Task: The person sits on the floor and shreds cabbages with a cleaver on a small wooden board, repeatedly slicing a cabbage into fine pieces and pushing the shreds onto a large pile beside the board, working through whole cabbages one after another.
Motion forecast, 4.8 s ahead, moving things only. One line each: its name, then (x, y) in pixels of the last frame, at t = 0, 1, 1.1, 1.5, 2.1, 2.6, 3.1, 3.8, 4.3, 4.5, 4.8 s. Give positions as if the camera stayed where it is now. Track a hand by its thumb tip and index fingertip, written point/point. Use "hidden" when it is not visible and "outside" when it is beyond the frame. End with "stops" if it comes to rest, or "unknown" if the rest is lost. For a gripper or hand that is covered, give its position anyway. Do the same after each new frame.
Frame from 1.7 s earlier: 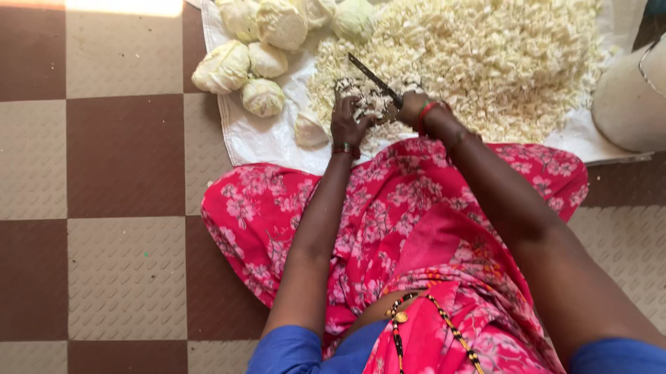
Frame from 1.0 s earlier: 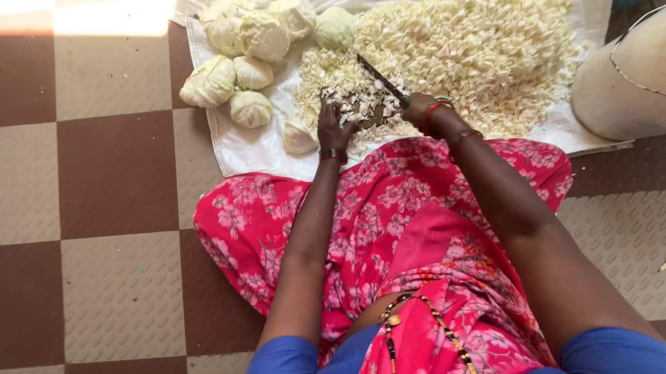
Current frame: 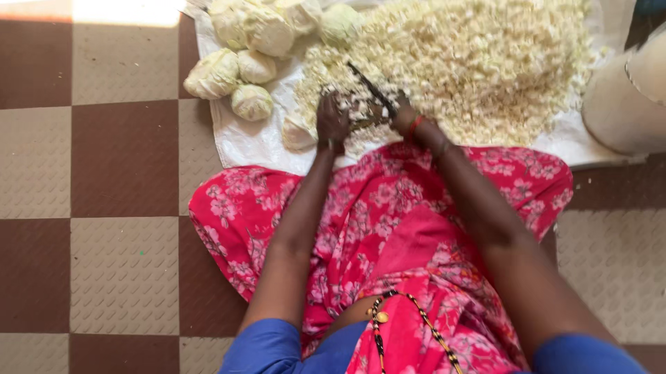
long black knife: (375, 90) (440, 62) (437, 64) (423, 68) (377, 97) (377, 82) (367, 71) (420, 72) (488, 56) (520, 65) (464, 58)
left hand: (353, 101)/(339, 82) (391, 87)/(385, 73) (395, 56)/(396, 42) (392, 81)/(388, 69) (373, 104)/(351, 69) (370, 79)/(342, 41) (366, 72)/(334, 44) (365, 86)/(320, 63) (428, 39)/(394, 24) (495, 26)/(472, 4) (377, 92)/(379, 76)
right hand: (401, 130)/(407, 113) (422, 116)/(430, 115) (421, 115)/(430, 114) (414, 116)/(423, 115) (393, 119)/(415, 95) (388, 110)/(404, 93) (377, 104)/(390, 96) (406, 110)/(413, 111) (455, 102)/(461, 105) (467, 97)/(476, 94) (436, 100)/(445, 95)

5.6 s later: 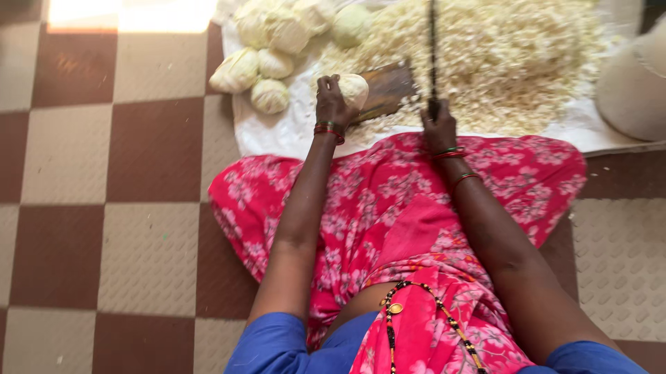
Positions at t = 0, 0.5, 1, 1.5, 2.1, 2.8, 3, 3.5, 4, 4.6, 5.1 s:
long black knife: (433, 60) (397, 88) (381, 112) (388, 105) (388, 95) (380, 104) (387, 98) (375, 102) (380, 103) (369, 100) (426, 74)
cut cabbage wedge: (352, 90) (368, 98) (374, 104) (374, 103) (376, 99) (379, 99) (379, 100) (380, 99) (382, 100) (379, 98) (372, 93)
left hand: (362, 106)/(338, 66) (374, 121)/(359, 75) (378, 125)/(367, 86) (375, 113)/(368, 83) (376, 103)/(369, 73) (383, 117)/(364, 78) (384, 117)/(365, 79) (382, 112)/(366, 76) (384, 120)/(366, 82) (383, 115)/(366, 73) (359, 90)/(355, 47)
right hand: (418, 106)/(435, 97) (399, 134)/(410, 128) (388, 152)/(403, 144) (385, 144)/(399, 137) (386, 140)/(398, 133) (383, 144)/(396, 132) (387, 144)/(402, 137) (386, 145)/(400, 134) (391, 148)/(406, 140) (386, 144)/(392, 135) (411, 123)/(417, 114)

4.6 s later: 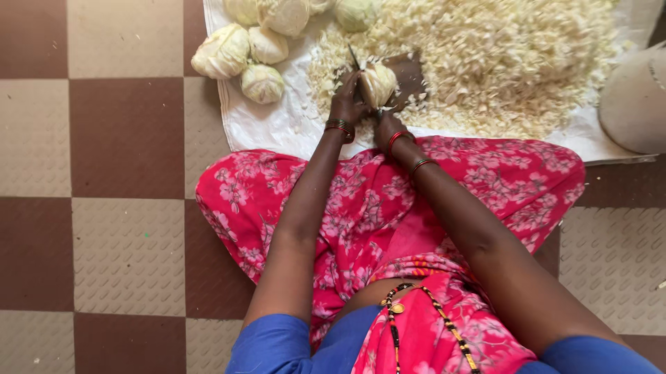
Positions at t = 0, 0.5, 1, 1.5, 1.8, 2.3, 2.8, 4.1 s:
long black knife: (363, 83) (427, 61) (418, 65) (375, 58) (379, 75) (396, 72) (401, 63) (385, 63)
cut cabbage wedge: (377, 84) (370, 80) (369, 90) (364, 77) stops
left hand: (379, 102)/(365, 55) (356, 74)/(356, 28) (361, 93)/(396, 76) (375, 93)/(348, 63) stops
right hand: (379, 131)/(386, 121) (407, 112)/(414, 103) (409, 117)/(419, 113) (385, 119)/(398, 106) (386, 118)/(395, 99) (414, 110)/(420, 99) (423, 104)/(430, 98) (394, 103)/(404, 99)

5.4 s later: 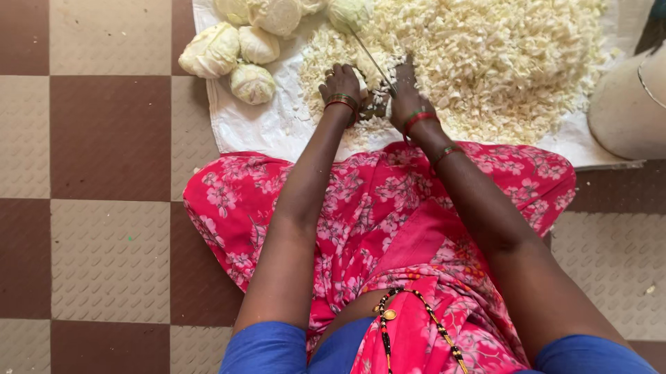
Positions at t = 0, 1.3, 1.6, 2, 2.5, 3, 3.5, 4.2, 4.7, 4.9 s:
long black knife: (374, 62) (355, 73) (354, 74) (372, 83) (381, 72) (402, 60) (398, 73) (358, 61) (350, 69) (357, 87)
left hand: (368, 96)/(348, 68) (364, 99)/(342, 65) (349, 95)/(341, 66) (356, 97)/(341, 68) (354, 103)/(340, 71) (361, 100)/(339, 66) (360, 94)/(339, 57) (363, 98)/(338, 54) (350, 86)/(340, 56) (348, 101)/(342, 66)
right hand: (388, 106)/(402, 73) (378, 119)/(386, 100) (374, 124)/(385, 105) (371, 129)/(378, 127) (396, 123)/(403, 115) (411, 110)/(417, 105) (410, 107)/(418, 95) (378, 110)/(386, 98) (372, 124)/(381, 113) (375, 125)/(386, 106)

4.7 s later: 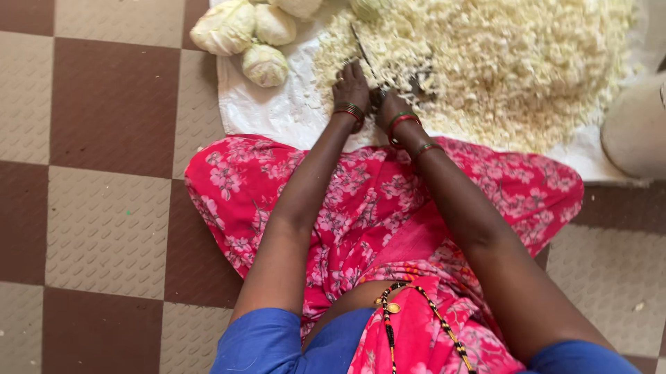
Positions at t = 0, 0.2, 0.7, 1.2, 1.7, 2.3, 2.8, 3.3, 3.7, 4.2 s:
long black knife: (365, 60) (371, 80) (373, 61) (368, 75) (361, 64) (379, 64) (361, 68) (366, 70) (405, 64) (400, 59)
left hand: (364, 78)/(357, 45) (361, 93)/(358, 56) (376, 92)/(354, 44) (368, 85)/(353, 49) (367, 91)/(355, 51) (366, 84)/(355, 56) (356, 91)/(356, 64) (359, 92)/(359, 67) (375, 82)/(368, 56) (378, 75)/(376, 50)
right hand: (382, 119)/(393, 108) (385, 120)/(399, 102) (372, 111)/(384, 106) (386, 121)/(396, 103) (383, 111)/(394, 102) (389, 111)/(403, 96) (379, 123)/(390, 113) (377, 116)/(383, 115) (406, 107)/(419, 94) (398, 108)/(409, 101)

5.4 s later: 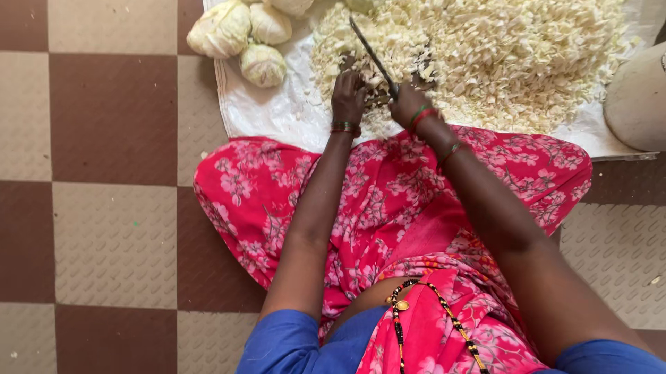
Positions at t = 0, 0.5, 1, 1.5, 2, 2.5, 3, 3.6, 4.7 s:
long black knife: (374, 57) (375, 84) (379, 68) (397, 57) (390, 78) (427, 69) (407, 66) (414, 56) (370, 62)
left hand: (366, 82)/(361, 63) (361, 80)/(352, 62) (374, 100)/(357, 72) (373, 102)/(366, 77) (369, 91)/(366, 75) (335, 34)/(344, 7) (377, 23)/(361, 18) (385, 76)/(390, 64) (368, 87)/(354, 56)
right hand: (388, 109)/(399, 88) (391, 121)/(402, 103) (403, 104)/(409, 92) (405, 103)/(415, 96) (395, 118)/(403, 104) (405, 113)/(411, 109) (397, 119)/(407, 111) (398, 105)/(410, 100) (381, 102)/(392, 101)

